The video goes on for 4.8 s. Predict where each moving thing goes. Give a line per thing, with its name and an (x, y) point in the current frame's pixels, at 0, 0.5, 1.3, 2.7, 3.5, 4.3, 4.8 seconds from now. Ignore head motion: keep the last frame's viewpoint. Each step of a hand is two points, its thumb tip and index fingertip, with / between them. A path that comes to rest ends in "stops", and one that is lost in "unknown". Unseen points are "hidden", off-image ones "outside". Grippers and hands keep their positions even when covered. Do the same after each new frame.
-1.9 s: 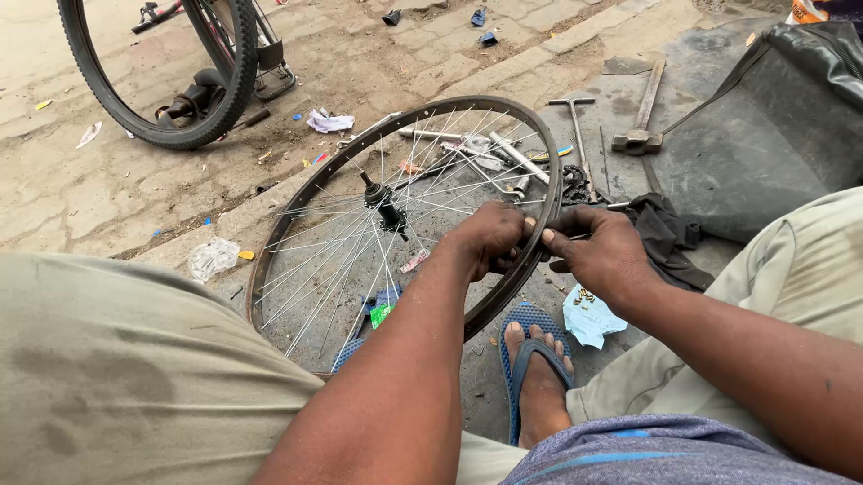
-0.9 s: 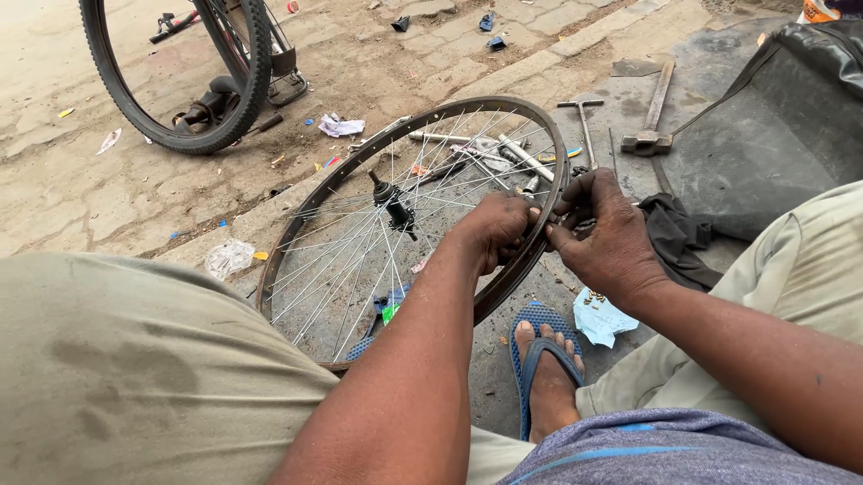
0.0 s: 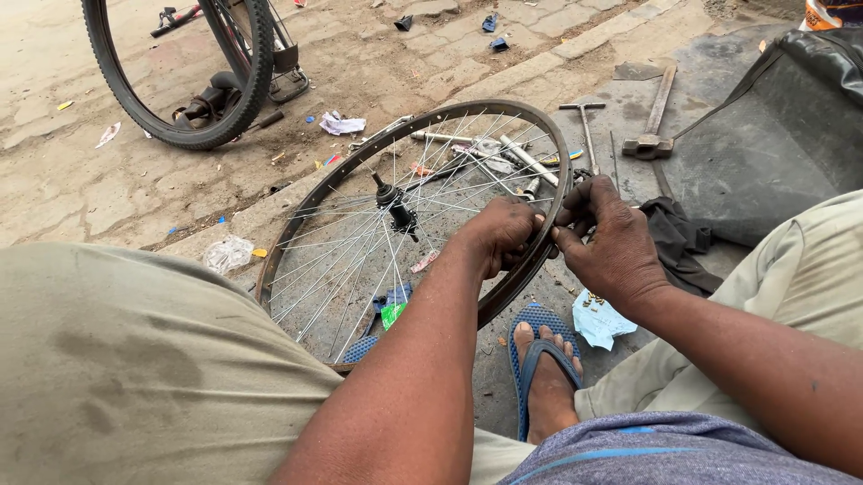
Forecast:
bicycle wheel with rusty rim, spokes and black hub: (406, 228) (406, 226) (404, 229) (411, 241) (412, 236) (420, 225) (423, 223)
left hand: (539, 222)/(548, 231) (541, 222)/(548, 232) (546, 233)/(544, 243) (413, 256)/(367, 235) (410, 259)/(373, 252) (392, 239)/(380, 250) (395, 233)/(400, 254)
right hand: (552, 233)/(572, 209) (553, 232)/(574, 211) (555, 235)/(576, 214) (527, 248)/(576, 213) (467, 258)/(468, 266) (460, 259)/(456, 272) (457, 263)/(452, 274)

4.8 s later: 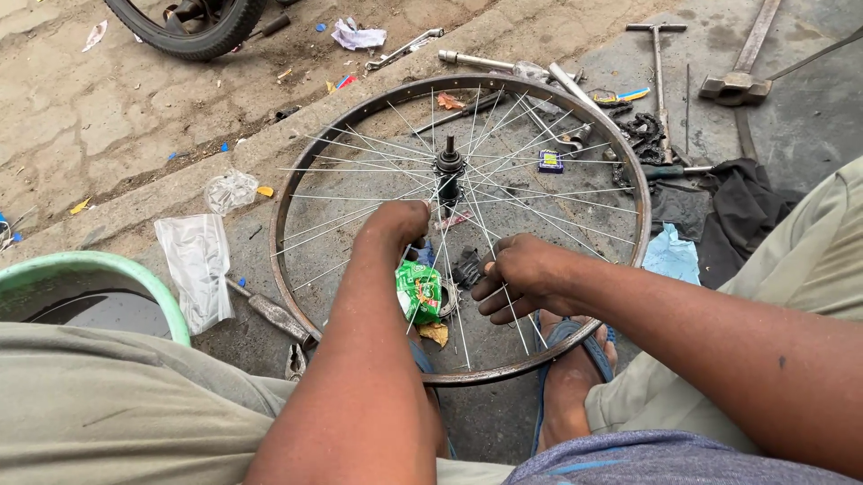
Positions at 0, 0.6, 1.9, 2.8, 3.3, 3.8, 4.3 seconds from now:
bicycle wheel with rusty rim, spokes and black hub: (454, 205) (456, 209) (462, 223) (463, 215) (438, 219) (430, 209) (436, 206)
left hand: (422, 211)/(425, 235) (440, 219)/(441, 233) (509, 246)/(514, 255) (490, 248)/(493, 247) (565, 279)/(561, 275) (567, 250)/(554, 254) (577, 254)/(570, 262)
right hand: (491, 261)/(483, 270) (518, 257)/(512, 267) (528, 253)/(521, 277) (602, 276)/(605, 280) (640, 253)/(631, 256) (623, 301)/(646, 290) (624, 275)/(632, 286)

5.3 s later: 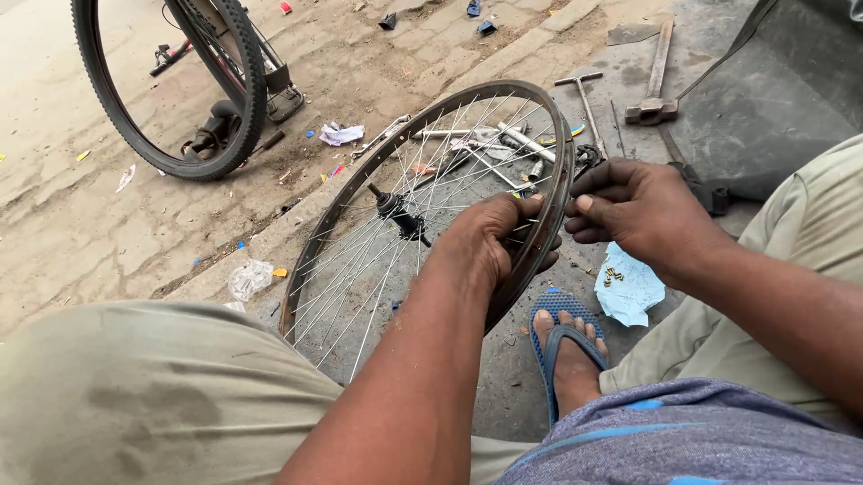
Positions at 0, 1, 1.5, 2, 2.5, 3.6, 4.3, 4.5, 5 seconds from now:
left hand: (539, 195)/(550, 210) (543, 204)/(554, 220) (544, 207)/(556, 220) (549, 209)/(561, 223) (546, 210)/(558, 225) (552, 216)/(562, 228) stops
right hand: (577, 203)/(569, 198) (564, 222)/(578, 205) (566, 218)/(581, 200) (564, 225)/(578, 201) (569, 218)/(593, 194) (571, 225)/(592, 198) (569, 226)/(579, 215) (571, 226)/(581, 219) (573, 227)/(583, 211)

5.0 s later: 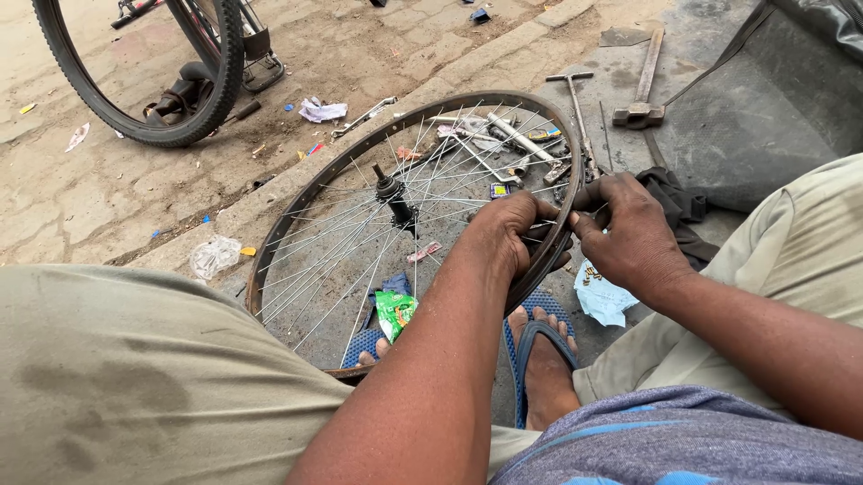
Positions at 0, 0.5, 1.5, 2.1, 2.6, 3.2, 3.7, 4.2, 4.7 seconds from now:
bicycle wheel with rusty rim, spokes and black hub: (407, 220) (399, 219) (443, 207) (444, 198) (433, 197) (440, 202) (441, 200) (444, 202) (450, 203)
left hand: (556, 210)/(563, 217) (533, 205)/(542, 208) (539, 276)/(539, 293) (535, 253)/(522, 259) (545, 222)/(531, 233) (556, 237)/(535, 238) (557, 236)/(539, 237) (553, 235)/(542, 241) (555, 242)/(523, 234)
right hand: (574, 218)/(585, 203) (734, 56)/(748, 49) (602, 273)/(603, 261) (584, 258)/(584, 265) (586, 251)/(587, 252) (581, 258)/(587, 256) (581, 259)/(588, 255) (576, 260)/(586, 249) (570, 272)/(586, 254)

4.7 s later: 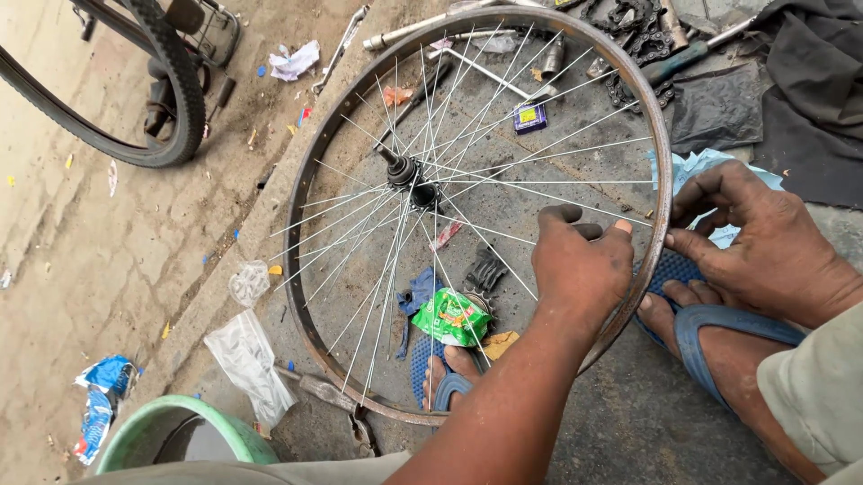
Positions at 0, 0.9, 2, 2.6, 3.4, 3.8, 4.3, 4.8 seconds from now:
bicycle wheel with rusty rim, spokes and black hub: (452, 202) (456, 203) (376, 263) (385, 238) (408, 226) (405, 238) (390, 264) (404, 226)
left hand: (624, 229)/(571, 216) (565, 308)/(549, 301) (493, 211)/(506, 234) (447, 211)/(441, 216) (413, 252)/(401, 262) (400, 257)/(396, 244) (449, 225)/(460, 221) (486, 217)/(458, 218)
right hand: (667, 245)/(691, 210) (665, 243)/(688, 205) (612, 290)/(643, 264) (509, 187)/(529, 171) (539, 187)/(561, 178) (555, 186)/(574, 178) (548, 313)/(591, 293) (640, 292)/(676, 264)

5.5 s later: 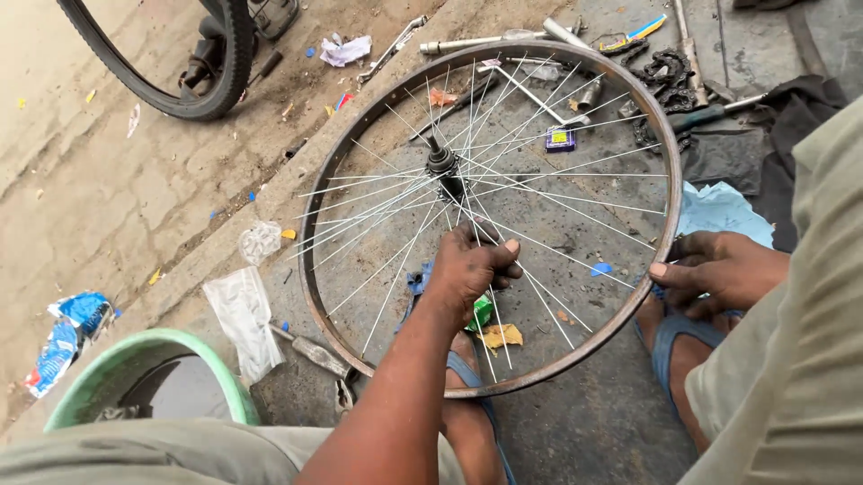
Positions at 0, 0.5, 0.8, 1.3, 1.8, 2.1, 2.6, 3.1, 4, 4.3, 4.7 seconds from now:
bicycle wheel with rusty rim, spokes and black hub: (469, 202) (492, 210) (469, 195) (475, 195) (473, 192) (472, 193) (473, 192) (475, 196) (503, 192) stops
left hand: (519, 247)/(505, 243) (604, 213)/(583, 220) (632, 219)/(624, 226) (626, 227)/(622, 231) (621, 234)/(618, 240) (624, 235)/(621, 238) (624, 240)/(625, 245) (621, 249)/(617, 250) (661, 247)/(652, 210) stops
right hand: (649, 266)/(663, 267) (703, 195)/(709, 194) (701, 232)/(700, 214) (688, 254)/(697, 242) (673, 266)/(677, 260) (674, 268)/(682, 252) (672, 264)/(683, 249) (662, 263)/(676, 240) (668, 277)/(682, 256) (668, 275)/(678, 258) (662, 276)/(674, 258)

